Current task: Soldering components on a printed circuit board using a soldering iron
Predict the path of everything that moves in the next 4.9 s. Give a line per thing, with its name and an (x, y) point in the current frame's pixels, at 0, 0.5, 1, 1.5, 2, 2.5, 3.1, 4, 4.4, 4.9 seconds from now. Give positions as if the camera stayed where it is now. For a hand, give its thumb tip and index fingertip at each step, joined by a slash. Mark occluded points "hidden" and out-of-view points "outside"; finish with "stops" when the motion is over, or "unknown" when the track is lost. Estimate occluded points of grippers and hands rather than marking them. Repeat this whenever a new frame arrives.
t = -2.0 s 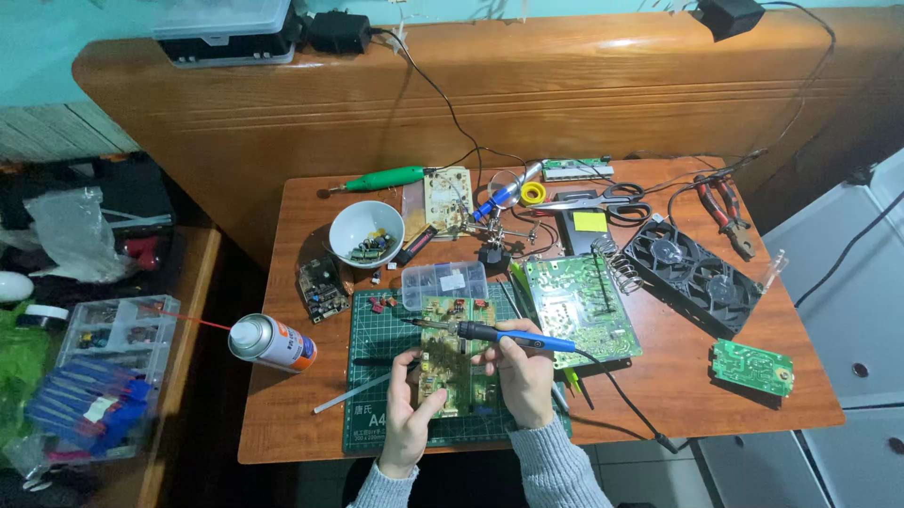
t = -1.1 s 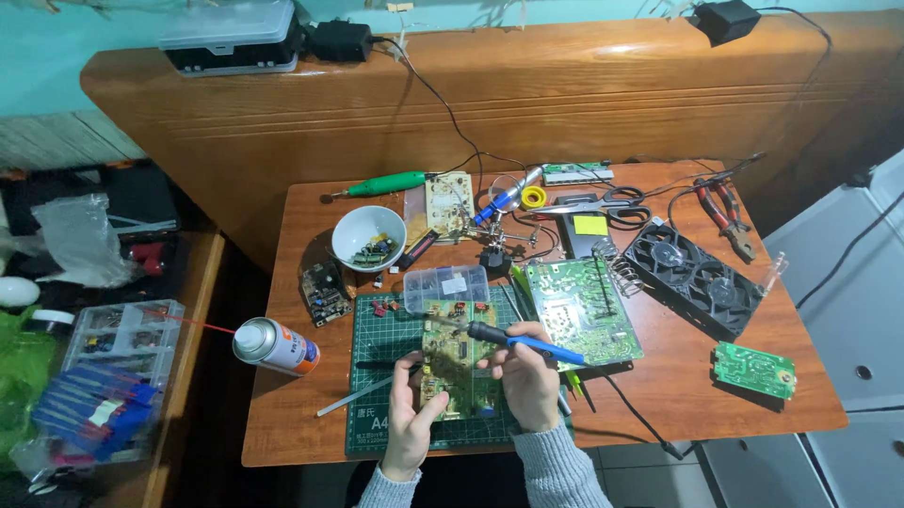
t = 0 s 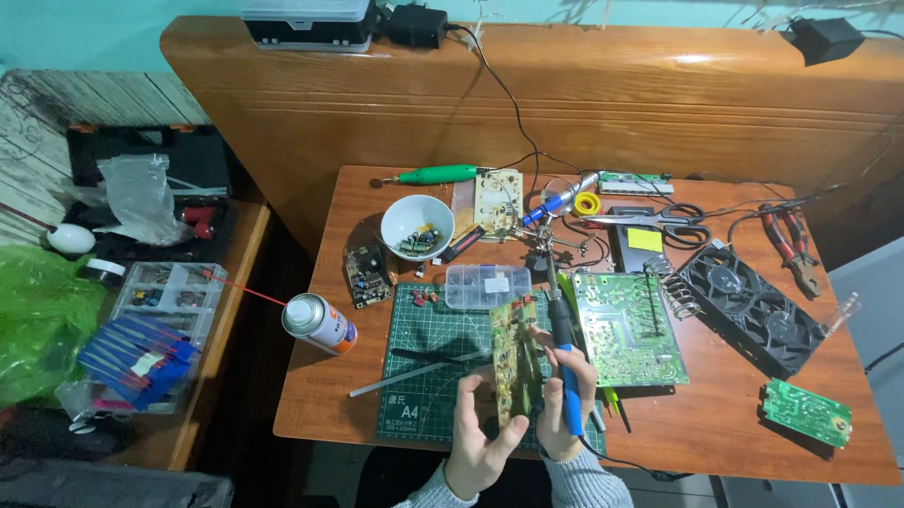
green and tan circuit board: (516, 360) (498, 378) (486, 400) (481, 341) (472, 334) (456, 316) (437, 311) (445, 321) (459, 324) (460, 323)
soldering iron with blue handle and black grip: (562, 339) (556, 337) (554, 333) (583, 349) (572, 345) (577, 345) (582, 383) (580, 389) (581, 392) (575, 400)
left hand: (525, 414)/(500, 375) (429, 370)/(465, 333) (447, 368)/(463, 332) (444, 352)/(432, 326) (466, 360)/(441, 328) (454, 352)/(398, 314) (446, 351)/(388, 314) (456, 357)/(421, 320) (468, 356)/(435, 318) (486, 371)/(438, 312)
right hand: (557, 383)/(555, 353) (558, 375)/(553, 350) (563, 374)/(550, 346) (605, 390)/(600, 345) (597, 387)/(578, 349) (604, 382)/(585, 339) (598, 383)/(597, 387) (623, 407)/(591, 371) (596, 389)/(585, 380) (579, 395)/(580, 393)

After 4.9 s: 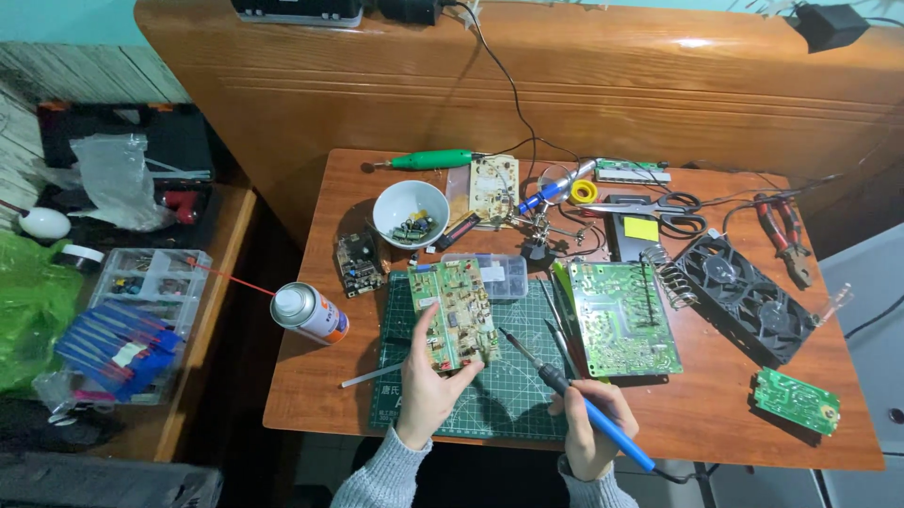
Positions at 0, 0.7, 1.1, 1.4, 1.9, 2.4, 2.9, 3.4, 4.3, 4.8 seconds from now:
soldering iron with blue handle and black grip: (569, 392) (576, 398) (579, 403) (576, 401) (574, 401) (579, 403) (578, 412) stops
left hand: (480, 363)/(432, 303) (482, 363)/(453, 331) (481, 363)/(464, 341) (480, 362)/(461, 336) (479, 362)/(461, 338) (479, 361)/(461, 336) (464, 363)/(447, 341) stops
right hand: (574, 387)/(575, 385) (591, 389)/(583, 396) (592, 392)/(587, 404) (590, 390)/(583, 404) (586, 388)/(574, 400) (591, 388)/(577, 398) (595, 401)/(582, 409) (588, 399)/(574, 405) stops

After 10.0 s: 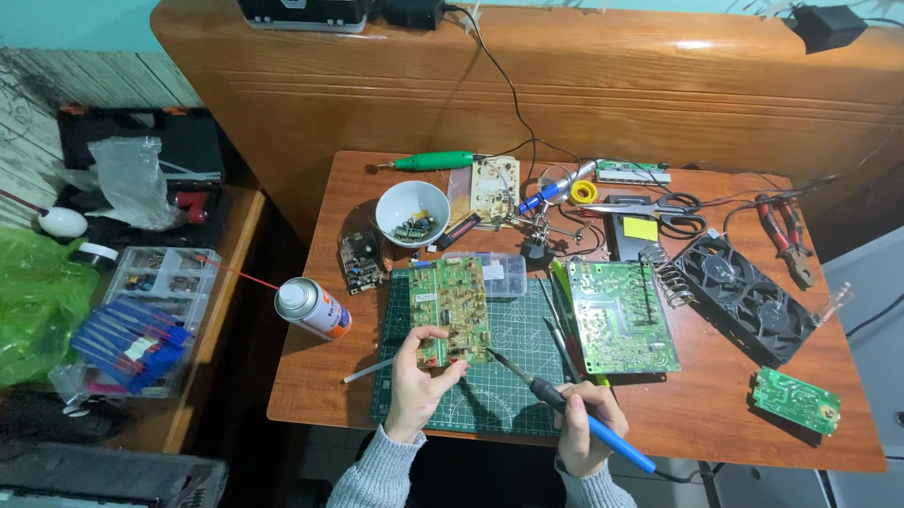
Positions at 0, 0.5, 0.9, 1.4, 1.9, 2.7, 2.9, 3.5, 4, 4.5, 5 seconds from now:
right hand: (578, 395)/(569, 406) (578, 396)/(569, 405) (568, 395)/(560, 405) (554, 388)/(547, 394) stops

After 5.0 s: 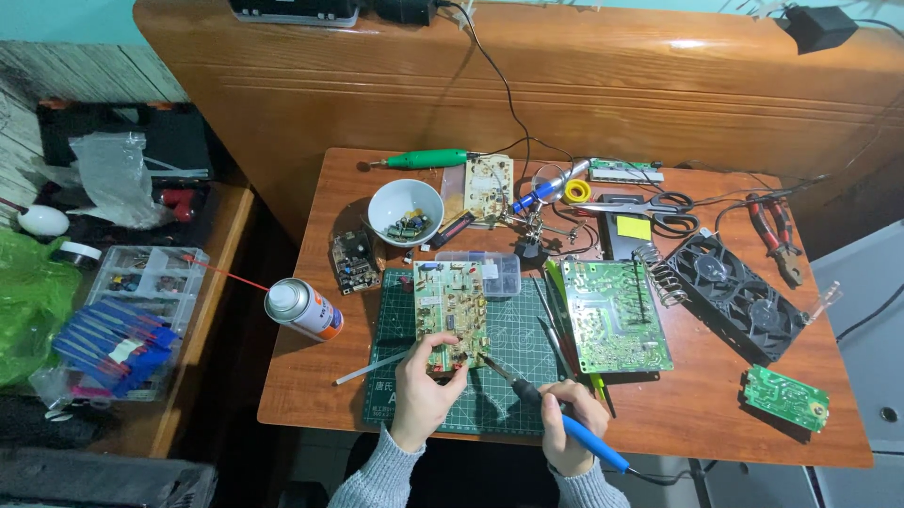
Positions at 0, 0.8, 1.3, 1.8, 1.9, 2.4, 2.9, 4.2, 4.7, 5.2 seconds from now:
left hand: (464, 364)/(455, 341) (464, 364)/(455, 342) (464, 364)/(453, 341) (465, 366)/(455, 344) (465, 367)/(456, 346) (466, 366)/(457, 344) (464, 363)/(450, 341) (472, 372)/(443, 326) stops
right hand: (550, 393)/(544, 400) (558, 393)/(549, 402) (564, 395)/(554, 407) (545, 401)/(543, 408) (543, 400)/(538, 402) (537, 398)/(532, 402) (554, 404)/(549, 410) (572, 399)/(565, 402) (553, 399)/(548, 399) (547, 397)/(541, 400)

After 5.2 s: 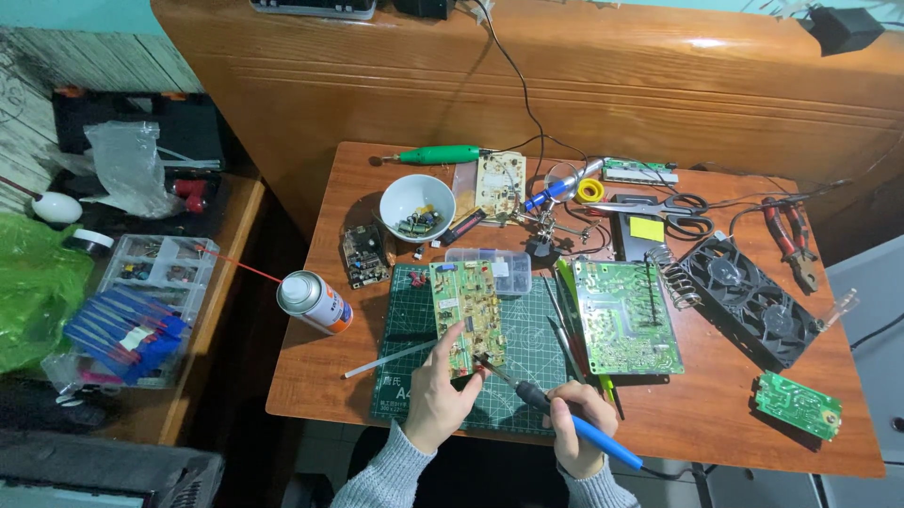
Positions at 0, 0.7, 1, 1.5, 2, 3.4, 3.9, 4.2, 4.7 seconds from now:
left hand: (482, 374)/(455, 320) (485, 374)/(457, 321) (483, 373)/(458, 322) (478, 373)/(459, 321) (480, 374)/(461, 325) (483, 374)/(470, 330) stops

